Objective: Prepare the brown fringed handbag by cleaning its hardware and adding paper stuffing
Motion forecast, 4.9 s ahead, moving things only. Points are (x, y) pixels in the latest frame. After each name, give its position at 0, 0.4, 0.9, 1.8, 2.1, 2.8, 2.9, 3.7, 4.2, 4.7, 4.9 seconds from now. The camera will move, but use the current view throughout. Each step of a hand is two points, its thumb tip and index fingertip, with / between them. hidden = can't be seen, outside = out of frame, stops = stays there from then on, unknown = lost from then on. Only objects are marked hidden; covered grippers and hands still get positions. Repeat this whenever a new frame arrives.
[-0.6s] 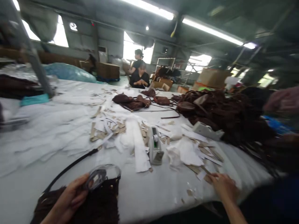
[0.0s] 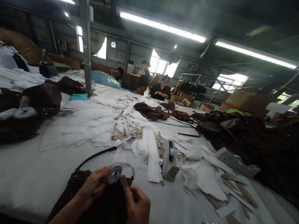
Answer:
coiled wrapped shoulder strap: (114, 174) (124, 180) (117, 180) (117, 176) (119, 177) (120, 185) (120, 186) (122, 181) (121, 177) (121, 178) (122, 176)
brown and white paper strip: (124, 183) (115, 177) (109, 176) (120, 171) (123, 174) (122, 181) (121, 181) (119, 180) (116, 178) (116, 179) (117, 177)
piece of clear tape: hidden hidden hidden hidden hidden hidden hidden hidden hidden (175, 171) (171, 180)
left hand: (111, 167)/(110, 176) (117, 184)/(120, 184) (111, 182)/(113, 183) (117, 180)/(117, 182) (119, 183)/(117, 186) (115, 194)/(117, 197) (114, 194)/(116, 196) (120, 177)/(122, 179) (115, 175)/(119, 176) stops
right hand: (126, 188)/(123, 193) (116, 184)/(113, 187) (110, 185)/(107, 190) (123, 175)/(120, 177) (123, 176)/(124, 182) (126, 184)/(124, 189) (125, 184)/(123, 189) (129, 191)/(120, 178) (173, 160)/(174, 166) (175, 170)/(175, 175) (171, 177)/(173, 185)

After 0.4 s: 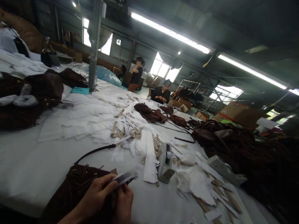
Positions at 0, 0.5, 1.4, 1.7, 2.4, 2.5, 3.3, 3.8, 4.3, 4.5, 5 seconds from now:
coiled wrapped shoulder strap: (124, 178) (117, 177) (118, 173) (120, 174) (121, 182) (120, 183) (122, 179) (120, 174) (120, 175) (121, 173) (121, 176)
brown and white paper strip: (115, 174) (109, 173) (122, 169) (124, 171) (122, 178) (121, 178) (118, 178) (115, 175) (115, 176) (116, 174) (117, 177)
piece of clear tape: hidden hidden hidden hidden hidden hidden hidden hidden (171, 174) (166, 181) (119, 182)
left hand: (118, 180)/(120, 181) (112, 178)/(113, 180) (119, 177)/(118, 178) (120, 180)/(118, 182) (116, 190)/(117, 193) (114, 190)/(116, 192) (120, 174)/(122, 177) (115, 172)/(118, 174) (114, 172)/(117, 173) (114, 172)/(116, 173) (116, 177)/(120, 174)
right hand: (116, 181)/(112, 183) (110, 181)/(106, 186) (124, 172)/(121, 175) (124, 174)/(125, 179) (126, 182)/(124, 186) (125, 181)/(123, 186) (127, 188)/(120, 175) (170, 162)/(170, 168) (171, 172)/(170, 177) (167, 178)/(167, 187) (118, 183)/(116, 191)

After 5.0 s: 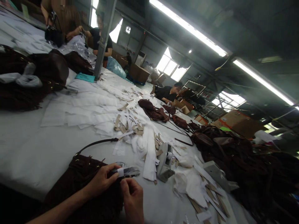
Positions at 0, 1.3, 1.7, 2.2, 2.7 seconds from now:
coiled wrapped shoulder strap: (124, 172) (122, 177) (141, 169) (139, 155) (138, 154)
left hand: (119, 173)/(123, 170) (120, 173)/(119, 178) (120, 161)/(115, 144) (81, 149)/(81, 145) (100, 147)/(101, 140)
right hand: (123, 180)/(119, 186) (124, 181)/(123, 190) (140, 166)/(141, 158) (143, 149)/(143, 149) (143, 154)/(143, 151)

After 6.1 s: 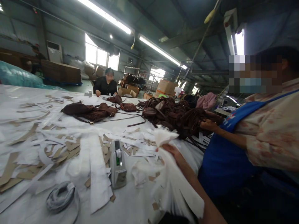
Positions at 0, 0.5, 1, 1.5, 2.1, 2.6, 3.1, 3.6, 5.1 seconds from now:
stack of white wrapping sheets: (175, 174) (142, 190) (138, 199) (124, 223) outside (143, 212) (140, 183) (135, 185) (132, 191)
right hand: (162, 146)/(159, 147) (137, 172)/(136, 176) (135, 188)/(132, 183) (125, 215)/(120, 209) outside (141, 215)/(136, 214) (137, 163)/(134, 163) (131, 157)/(131, 156) (127, 145)/(130, 148)

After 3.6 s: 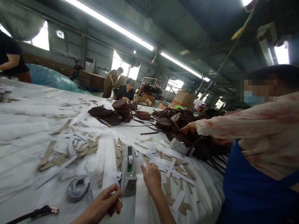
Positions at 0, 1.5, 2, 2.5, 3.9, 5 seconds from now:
stack of white wrapping sheets: (143, 199) (140, 205) stops
small white wrapping sheet: hidden hidden (149, 194) (125, 190) outside outside
right hand: (142, 167)/(142, 166) (139, 153)/(142, 158) (144, 191)/(148, 196) (115, 212)/(119, 199) outside outside

